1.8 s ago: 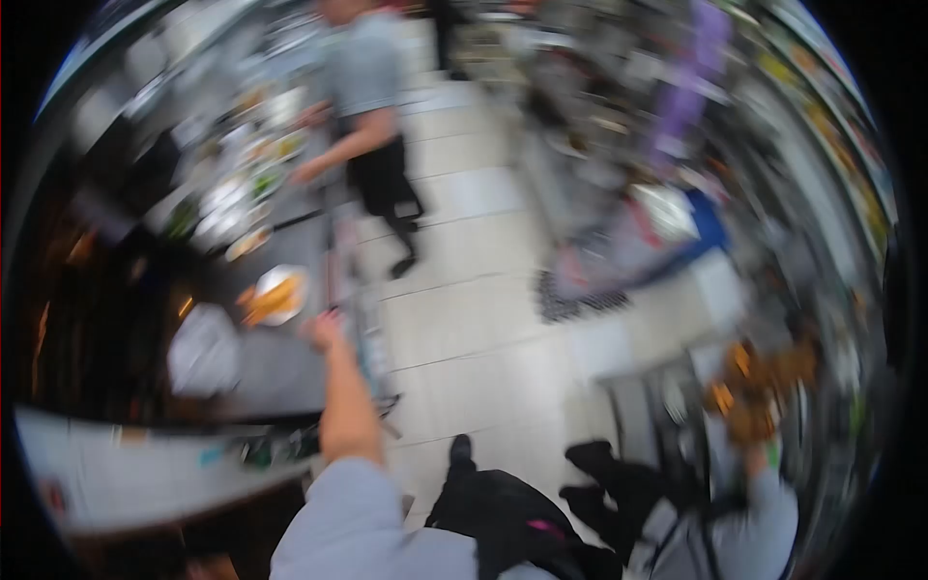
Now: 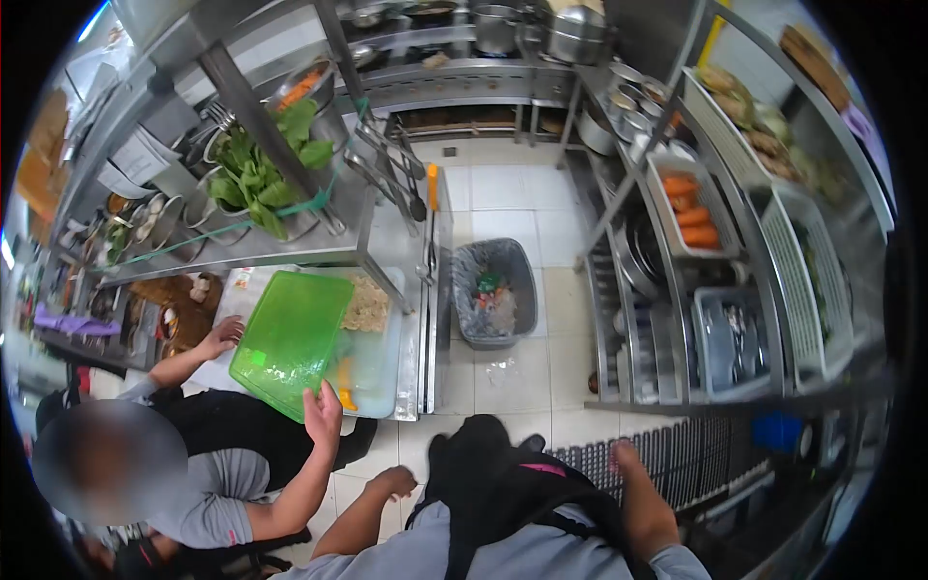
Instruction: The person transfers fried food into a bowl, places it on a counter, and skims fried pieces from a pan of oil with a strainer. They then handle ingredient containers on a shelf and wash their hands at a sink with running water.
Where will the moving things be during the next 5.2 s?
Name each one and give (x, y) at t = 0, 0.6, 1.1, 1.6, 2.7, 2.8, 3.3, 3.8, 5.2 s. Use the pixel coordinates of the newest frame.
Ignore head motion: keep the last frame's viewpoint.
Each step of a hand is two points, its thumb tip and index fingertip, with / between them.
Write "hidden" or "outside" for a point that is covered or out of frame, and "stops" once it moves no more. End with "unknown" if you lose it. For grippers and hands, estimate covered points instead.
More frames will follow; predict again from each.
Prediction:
small pale food morsel: hidden hidden hidden hidden hidden hidden hidden (289, 95) (219, 102)
left hand: (414, 483)/(412, 490) (509, 183)/(505, 179) (528, 124)/(527, 123) (391, 100)/(388, 99) (296, 236)/(295, 242) (297, 237)/(295, 242) (298, 245)/(296, 248) (288, 97)/(286, 98) (218, 101)/(218, 102)
right hand: (613, 442)/(609, 447) (607, 244)/(605, 245) (570, 151)/(570, 155) (599, 166)/(604, 168) (432, 85)/(433, 89) (422, 87)/(423, 90) (390, 99)/(391, 102) (301, 79)/(301, 84) (243, 81)/(244, 82)

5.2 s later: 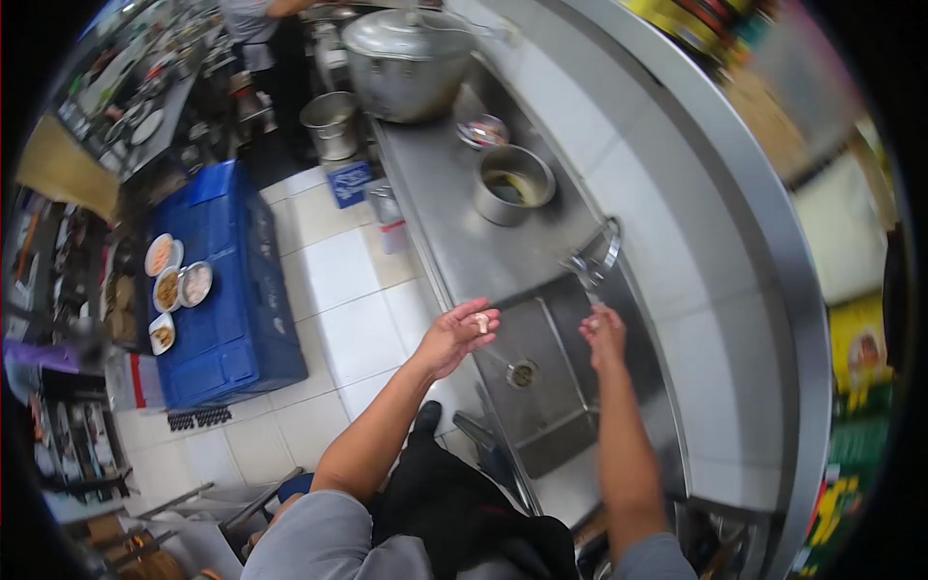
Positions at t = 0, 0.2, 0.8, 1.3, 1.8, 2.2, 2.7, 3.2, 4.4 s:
small pale food morsel: (480, 322) (410, 295) hidden hidden hidden hidden hidden hidden hidden
left hand: (481, 322)/(486, 298) (406, 294)/(411, 274) (321, 328)/(326, 326) (343, 346)/(346, 345) (540, 318)/(537, 317) (524, 334)/(523, 334) unknown
right hand: (598, 304)/(593, 305) (596, 262)/(594, 254) (586, 257)/(585, 256) (561, 297)/(555, 295) (582, 302)/(578, 301) (583, 261)/(571, 267) unknown

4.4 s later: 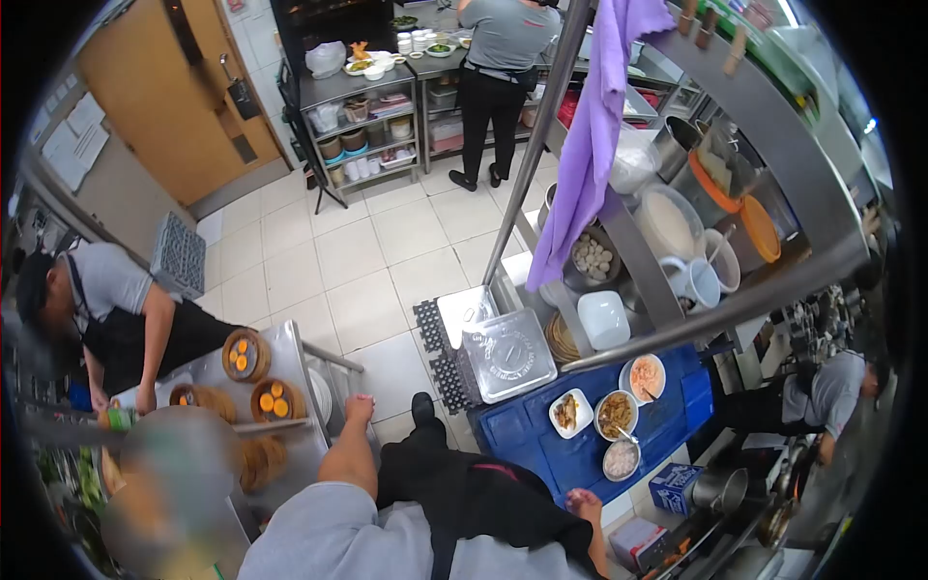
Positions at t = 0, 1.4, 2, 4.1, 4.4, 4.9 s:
small whitish food piece: hidden hidden hidden hidden (482, 445) outside
left hand: (371, 390)/(369, 393) (576, 152)/(577, 154) (609, 214)/(612, 217) (494, 286)/(496, 293) (479, 447)/(489, 451) outside
right hand: (573, 489)/(573, 488) (474, 390)/(470, 389) (482, 382)/(477, 382) (406, 416)/(412, 419) (462, 480)/(470, 481) outside

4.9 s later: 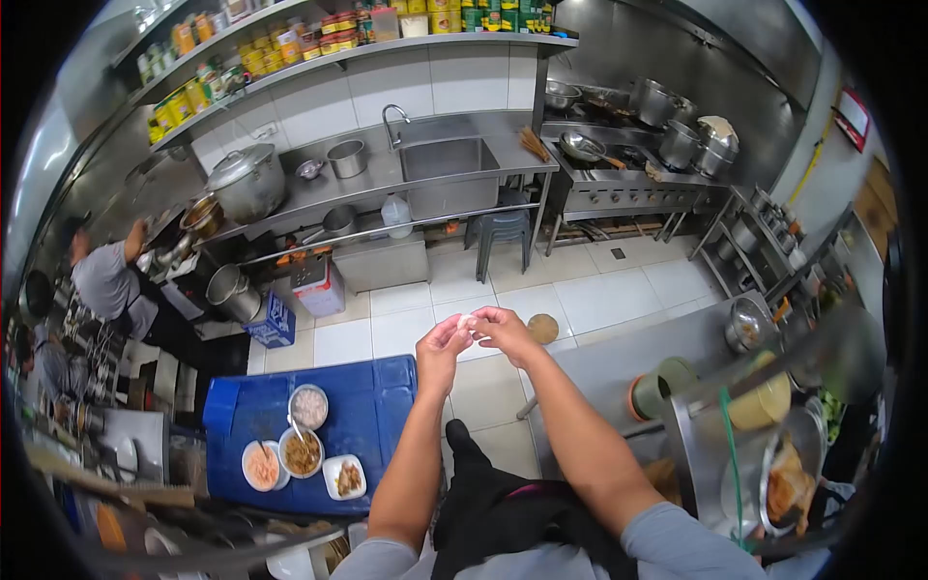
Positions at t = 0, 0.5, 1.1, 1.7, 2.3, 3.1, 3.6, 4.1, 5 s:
small whitish food piece: (465, 322) (438, 202) (435, 133) (422, 135) (417, 142) hidden hidden hidden (648, 165)
chrome faucet handle: (394, 142) (394, 142) (394, 142) (394, 136) (392, 132) (397, 133) (397, 136) (385, 121) hidden
left hand: (463, 326)/(460, 315) (416, 209)/(419, 211) (389, 135)/(387, 133) (406, 147)/(405, 142) (413, 139)/(415, 140) (404, 146)/(406, 147) (396, 139)/(401, 141) (421, 156)/(422, 159) (587, 130)/(587, 132)
right hand: (470, 318)/(469, 320) (442, 196)/(440, 201) (436, 128)/(436, 129) (419, 133)/(419, 134) (415, 134)/(413, 136) (417, 130)/(414, 125) (438, 130)/(438, 129) (459, 146)/(458, 146) (650, 164)/(649, 164)

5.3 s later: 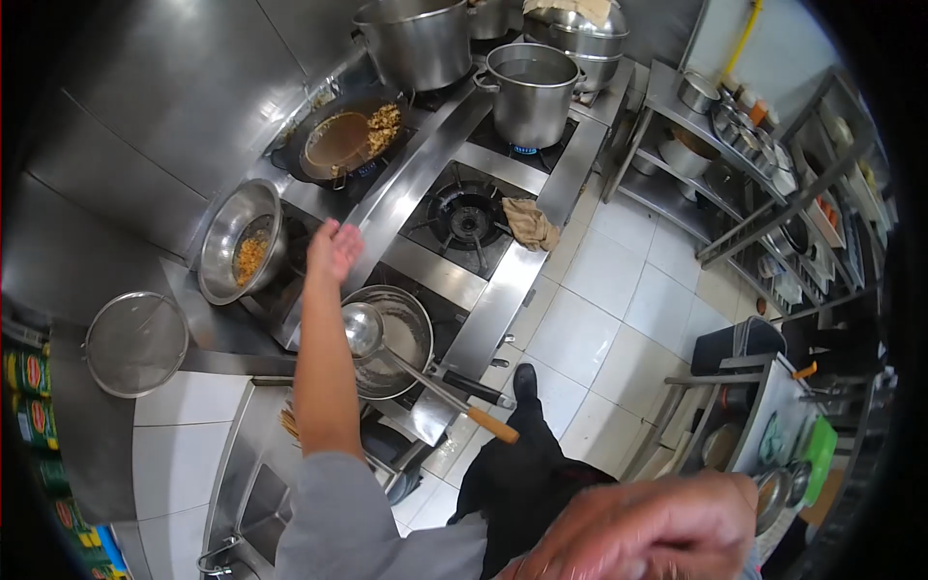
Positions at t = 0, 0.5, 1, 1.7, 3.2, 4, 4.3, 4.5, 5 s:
small mesh strainer with handle: (336, 142) (346, 125) (314, 108) (333, 133) (355, 106) (299, 114) (315, 127) (337, 127) (371, 103)
small whitish food piece: (614, 398) (675, 168) hidden hidden hidden hidden hidden hidden hidden
left hand: (330, 218)/(338, 221) (347, 159)/(350, 154) (305, 158)/(313, 159) (311, 170)/(316, 169) (379, 146)/(383, 145) (318, 156)/(318, 162) (328, 162)/(326, 173) (341, 168)/(346, 176) (369, 147)/(371, 150)
right hand: (619, 556)/(558, 567) (689, 155)/(661, 151) (683, 270)/(677, 269) (683, 273)/(679, 271) (682, 256)/(678, 255) (674, 250)/(671, 248) (675, 239)/(671, 240) stops

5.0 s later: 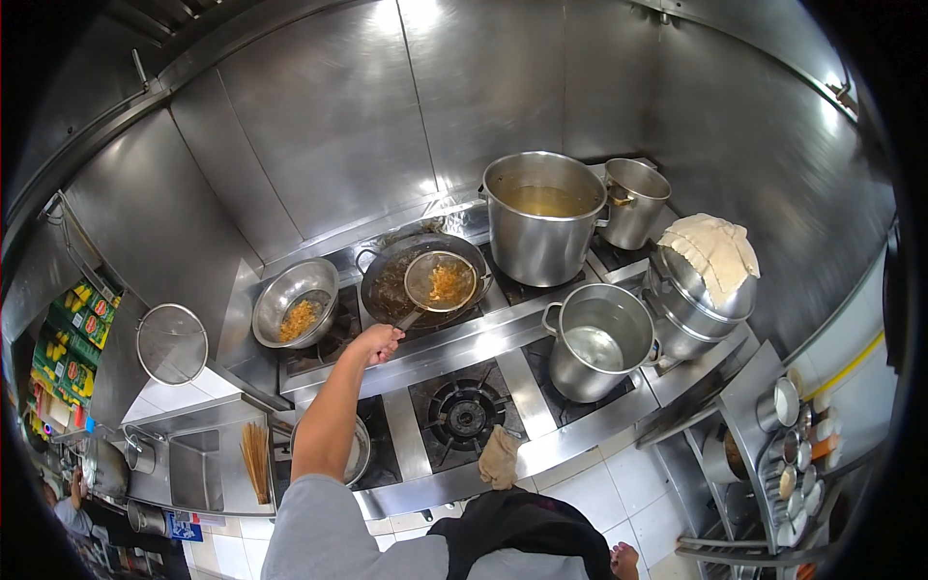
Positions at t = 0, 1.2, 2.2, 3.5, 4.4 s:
small mesh strainer with handle: (439, 281) (413, 288) (428, 245) (301, 307) hidden
left hand: (399, 330)/(401, 333) (370, 331)/(369, 339) (386, 312)/(390, 314) (272, 351)/(262, 345) (808, 436)/(813, 427)
right hand: (622, 542)/(619, 539) (620, 546)/(617, 542) (617, 541)/(616, 536) (623, 549)/(625, 546) outside

